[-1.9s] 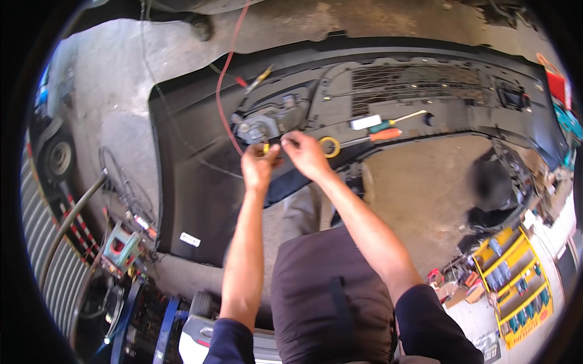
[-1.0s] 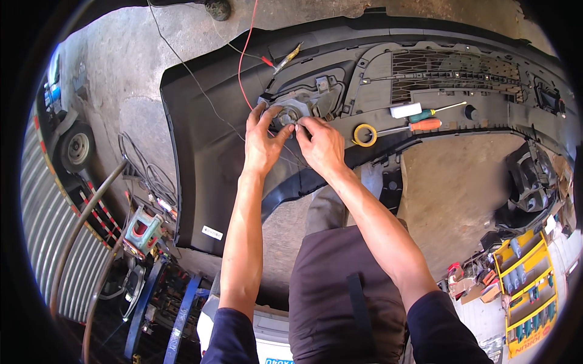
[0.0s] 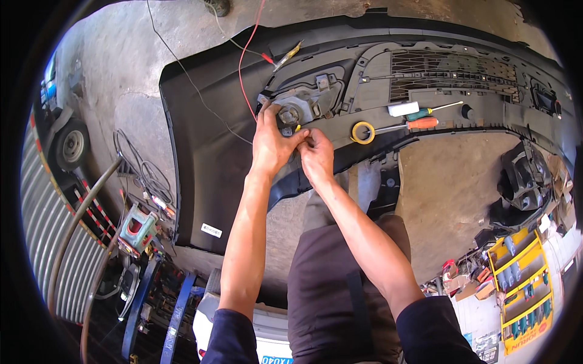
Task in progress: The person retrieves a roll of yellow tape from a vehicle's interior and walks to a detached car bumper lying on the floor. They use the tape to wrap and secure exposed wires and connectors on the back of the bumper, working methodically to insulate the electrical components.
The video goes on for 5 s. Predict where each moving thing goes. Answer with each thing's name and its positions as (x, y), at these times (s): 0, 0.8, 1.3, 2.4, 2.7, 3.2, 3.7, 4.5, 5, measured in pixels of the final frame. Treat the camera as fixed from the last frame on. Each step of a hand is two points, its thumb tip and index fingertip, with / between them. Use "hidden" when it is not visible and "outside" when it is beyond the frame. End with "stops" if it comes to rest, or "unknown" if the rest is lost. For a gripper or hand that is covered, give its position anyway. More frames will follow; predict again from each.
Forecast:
yellow tape roll: (363, 133) (363, 133) (363, 133) (363, 133) (363, 133) (363, 133) (363, 133) (351, 135) (318, 140)
red and grey wires with taped connector: (298, 130) (293, 126) (291, 121) (281, 117) (283, 117) (282, 117) (281, 103) (274, 104) (278, 126)
left hand: (302, 130)/(275, 106) (286, 133)/(276, 108) (279, 129)/(275, 110) (213, 139)/(212, 124) (239, 126)/(242, 91) (278, 119)/(269, 104) (285, 105)/(278, 92) (287, 106)/(278, 95) (288, 123)/(277, 110)
right hand: (297, 137)/(296, 133) (291, 128)/(287, 128) (289, 123)/(290, 127) (293, 123)/(289, 107) (292, 122)/(288, 106) (290, 120)/(288, 104) (293, 111)/(282, 91) (360, 144)/(356, 131) (325, 150)/(325, 139)

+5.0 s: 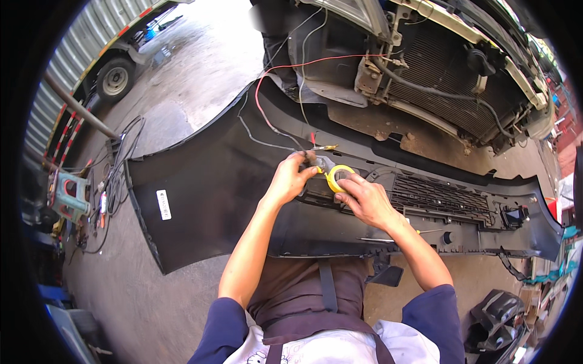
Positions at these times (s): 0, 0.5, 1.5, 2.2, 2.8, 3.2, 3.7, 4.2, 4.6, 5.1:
yellow tape roll: (341, 178) (332, 196) (318, 181) (318, 176) (321, 180) (323, 183) (326, 187) (335, 187) (329, 182) (321, 183)
left hand: (314, 170)/(311, 157) (321, 199)/(321, 194) (307, 175)/(307, 165) (306, 171)/(310, 158) (312, 168)/(313, 157) (320, 165)/(314, 158) (319, 165)/(314, 156) (318, 163)/(314, 155) (313, 175)/(314, 156) (302, 162)/(303, 157)
right hand: (339, 197)/(342, 188) (335, 217)/(338, 204) (327, 187)/(331, 185) (315, 176)/(323, 178) (316, 177)/(324, 179) (317, 180)/(324, 178) (321, 184)/(329, 183) (325, 183)/(331, 185) (319, 176)/(326, 178) (315, 184)/(323, 172)

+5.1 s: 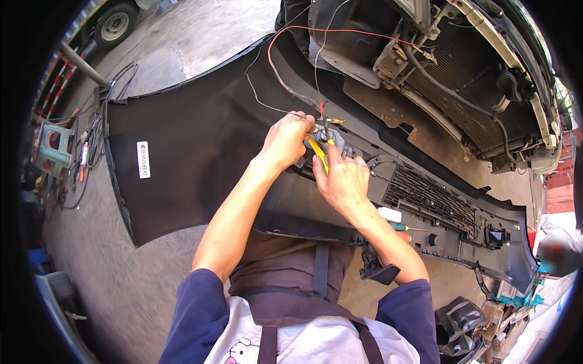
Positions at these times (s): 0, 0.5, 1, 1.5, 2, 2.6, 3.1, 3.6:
yellow tape roll: (324, 163) (328, 163) (330, 163) (335, 162) (337, 158) (355, 136) (328, 116) (317, 122)
red and grey wires with taped connector: (321, 130) (317, 130) (316, 141) (316, 141) (319, 138) (320, 137) (314, 141) (312, 143)
left hand: (305, 135)/(308, 129) (315, 125)/(318, 123) (315, 140)/(321, 131) (326, 155)/(326, 133) (324, 145)/(326, 130) (321, 146)/(327, 135) (321, 151)/(328, 131) (318, 155)/(317, 135)
right hand: (317, 162)/(327, 151) (316, 169)/(324, 159) (317, 170)/(323, 159) (316, 174)/(323, 162) (322, 174)/(327, 163) (341, 146)/(346, 137) (328, 133)/(321, 120) (324, 134)/(322, 118)

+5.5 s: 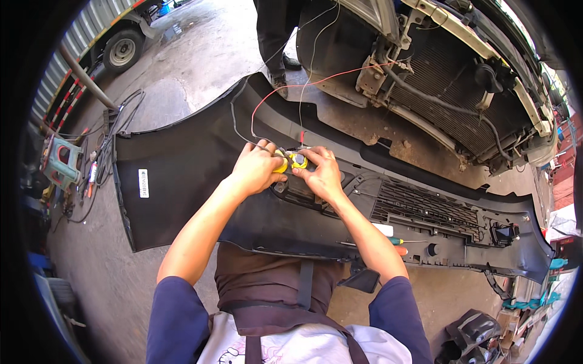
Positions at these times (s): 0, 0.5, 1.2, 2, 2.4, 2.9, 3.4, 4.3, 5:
yellow tape roll: (280, 162) (283, 184) (300, 185) (307, 182) (312, 177) (324, 162) (326, 161) (304, 147) (310, 140)
left hand: (282, 181)/(276, 165) (295, 200)/(284, 188) (297, 181)/(294, 176) (292, 165)/(289, 143) (295, 170)/(304, 154) (298, 171)/(304, 154) (307, 167)/(304, 150) (297, 176)/(294, 158) (302, 138)/(302, 131)
right hand: (294, 172)/(299, 154) (292, 174)/(298, 155) (298, 176)/(299, 152) (303, 201)/(315, 192) (308, 194)/(321, 188) (322, 176)/(329, 171) (324, 173)/(330, 168) (309, 162)/(307, 154) (310, 156)/(307, 146)

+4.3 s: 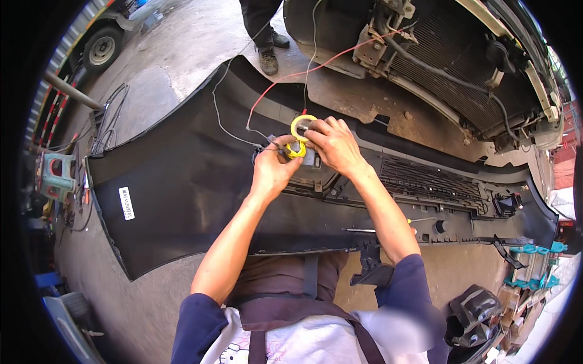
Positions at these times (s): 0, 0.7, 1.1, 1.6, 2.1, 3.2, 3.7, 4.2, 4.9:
yellow tape roll: (304, 128) (310, 119) (301, 116) (305, 114) (310, 116) (303, 111) (284, 127) (292, 157) (300, 164)
red and grey wires with taped connector: (285, 149) (297, 137) stops
left hand: (298, 160)/(294, 140) (301, 118)/(301, 110) (293, 121)/(291, 105) (296, 117)/(296, 102) (301, 119)/(300, 101) (298, 110)/(296, 97) (281, 133)/(283, 112) (291, 160)/(288, 140) (303, 154)/(299, 125)
right hand: (310, 144)/(308, 135) (311, 137)/(308, 127) (352, 144)/(356, 132) (413, 239)/(417, 229) (405, 236)/(408, 239) (308, 154)/(324, 123) (309, 154)/(323, 125) (310, 154)/(321, 125) (312, 178)/(309, 168)

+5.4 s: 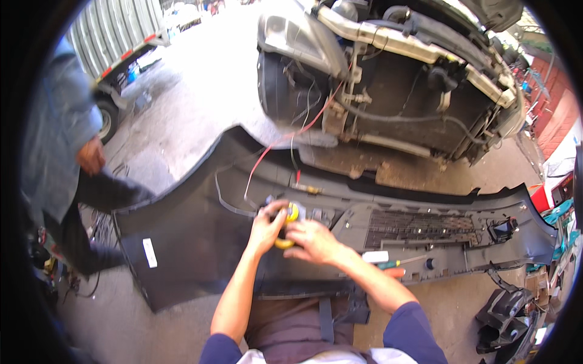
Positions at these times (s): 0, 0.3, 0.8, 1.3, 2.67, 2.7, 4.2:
yellow tape roll: (284, 239) (296, 231) (301, 199) (284, 193) (267, 232) (270, 234) (296, 227)
left hand: (283, 212)/(285, 205) (281, 214)/(284, 207) (281, 216)/(283, 209) (267, 208)/(266, 197) (264, 234)/(263, 217) (267, 235)/(265, 219) (281, 214)/(278, 208)
right hand: (288, 254)/(291, 241) (290, 248)/(303, 236) (299, 212)/(304, 205) (293, 208)/(288, 199) (288, 231)/(292, 203) (288, 232)/(292, 204) (295, 247)/(298, 231)

